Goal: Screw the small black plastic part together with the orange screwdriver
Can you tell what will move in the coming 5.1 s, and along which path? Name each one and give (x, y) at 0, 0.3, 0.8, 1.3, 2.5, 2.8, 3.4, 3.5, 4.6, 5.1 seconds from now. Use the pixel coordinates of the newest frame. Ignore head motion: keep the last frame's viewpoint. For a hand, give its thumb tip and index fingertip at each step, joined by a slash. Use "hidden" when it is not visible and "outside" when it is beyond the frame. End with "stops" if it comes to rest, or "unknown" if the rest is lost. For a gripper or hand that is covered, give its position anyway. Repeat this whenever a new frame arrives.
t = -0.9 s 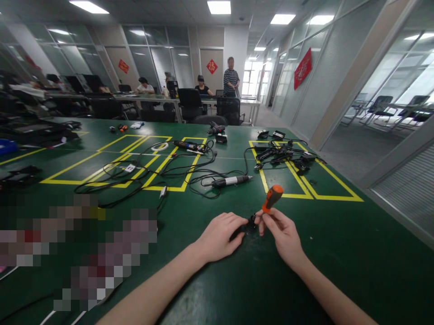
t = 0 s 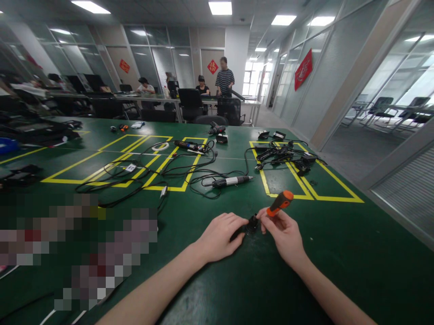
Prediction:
orange-handled screwdriver: (275, 208) (265, 208) (274, 201) (273, 205) (273, 206) (274, 209) (272, 206) (272, 206) (276, 205) (274, 209)

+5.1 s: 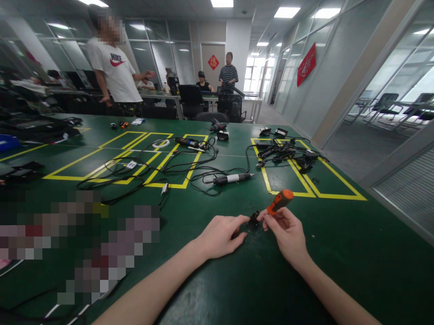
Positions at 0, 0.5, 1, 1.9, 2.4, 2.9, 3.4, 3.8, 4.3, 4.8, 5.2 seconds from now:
orange-handled screwdriver: (275, 206) (278, 208) (275, 209) (274, 206) (265, 198) (251, 217) (254, 216) (258, 218) stops
small black plastic ring: (254, 219) (254, 220) (254, 220) (254, 220) (254, 219) (255, 221) (262, 215) (249, 227) stops
black round base with stem: (243, 227) (243, 227) (243, 228) (243, 227) (243, 228) (268, 228) (273, 223) (269, 223) (291, 199) (270, 237) (270, 245)
left hand: (244, 236)/(250, 223) (244, 236)/(250, 223) (245, 236)/(251, 223) (245, 236)/(251, 224) (244, 235)/(250, 223) (242, 231)/(244, 228) (237, 223)/(239, 222) (236, 220)/(238, 221) (233, 218)/(237, 219) (232, 215)/(237, 215) (232, 215)/(237, 215)
right hand: (264, 215)/(264, 214) (264, 215)/(264, 216) (263, 215)/(263, 217) (263, 216)/(261, 216) (269, 207)/(272, 204) (260, 231)/(256, 216) (262, 225)/(256, 212) (270, 228)/(261, 219) (294, 198)/(292, 191) (270, 244)/(275, 229) (270, 251)/(271, 234)

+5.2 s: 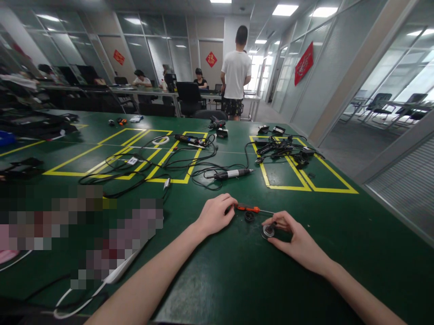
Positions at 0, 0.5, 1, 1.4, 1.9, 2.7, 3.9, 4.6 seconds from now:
orange-handled screwdriver: (258, 210) (258, 210) (256, 207) (248, 202) stops
small black plastic ring: (249, 218) (249, 218) (249, 218) (249, 215) (340, 213) (350, 214) stops
black round base with stem: (269, 231) (347, 222) (373, 221) stops
left hand: (233, 207)/(237, 208) (237, 209)/(247, 202) (237, 206)/(242, 203) (231, 203)/(235, 200) stops
right hand: (268, 238)/(269, 223) (350, 227)/(356, 215) (344, 220)/(347, 208) (248, 222)/(242, 214) (339, 218)/(340, 211) (348, 217)/(343, 210) (263, 219)/(256, 221) (353, 229)/(346, 223)

